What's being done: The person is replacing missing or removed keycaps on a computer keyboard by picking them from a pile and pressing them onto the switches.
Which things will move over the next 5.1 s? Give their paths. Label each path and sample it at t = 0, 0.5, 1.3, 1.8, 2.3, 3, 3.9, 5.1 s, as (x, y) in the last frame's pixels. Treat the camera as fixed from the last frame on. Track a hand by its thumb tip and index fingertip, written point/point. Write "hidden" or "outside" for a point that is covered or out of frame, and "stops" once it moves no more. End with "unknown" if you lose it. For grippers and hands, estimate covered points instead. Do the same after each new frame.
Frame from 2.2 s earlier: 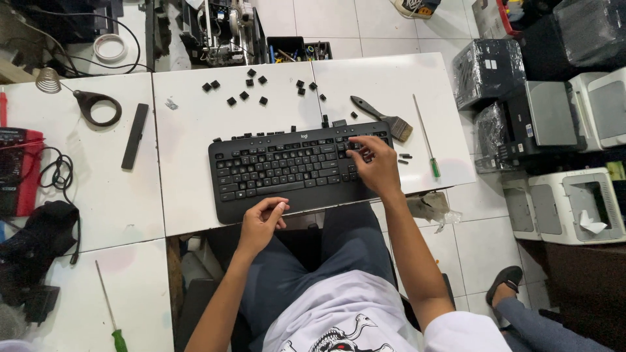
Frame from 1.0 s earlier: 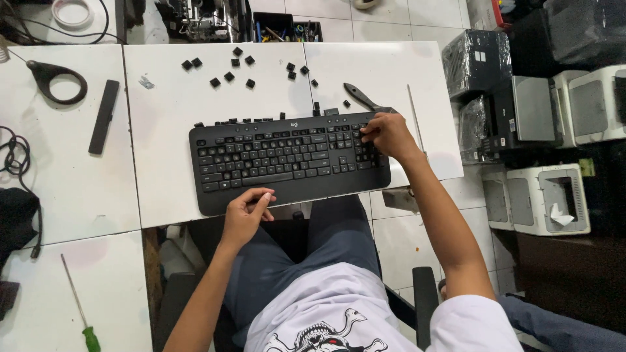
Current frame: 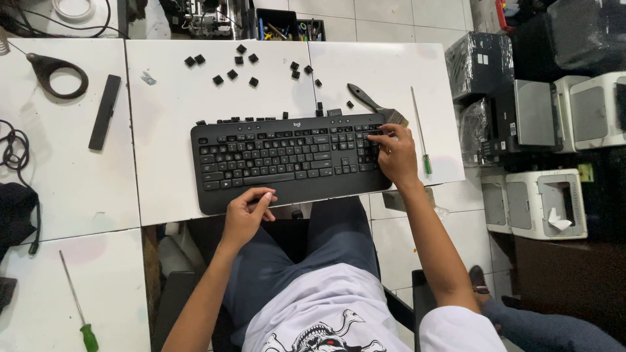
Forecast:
small black function keycap: (286, 115) (286, 115) (285, 114) (278, 183) (281, 201) (280, 210) (278, 211) (287, 134)
left hand: (269, 196)/(274, 191) (268, 195)/(274, 191) (267, 196)/(273, 192) (272, 196)/(272, 181) (279, 207)/(275, 193) (275, 205)/(288, 202) (278, 202)/(287, 207) (268, 193)/(276, 190)
right hand: (383, 143)/(370, 137) (379, 140)/(367, 135) (290, 113)/(284, 114) (284, 188)/(283, 184) (280, 198)/(279, 201) (281, 212)/(285, 211) (284, 212)/(280, 207) (291, 136)/(287, 133)

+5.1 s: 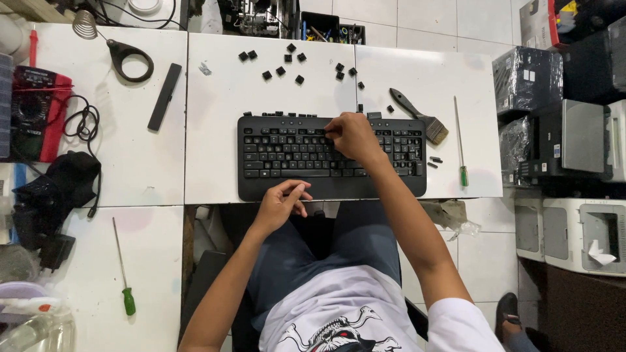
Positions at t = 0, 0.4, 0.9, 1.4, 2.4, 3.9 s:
right hand: (329, 134)/(326, 131) (331, 139)/(327, 136) (330, 136)/(326, 130) (341, 133)/(336, 128) (336, 136)/(337, 140) (345, 102)/(348, 95)

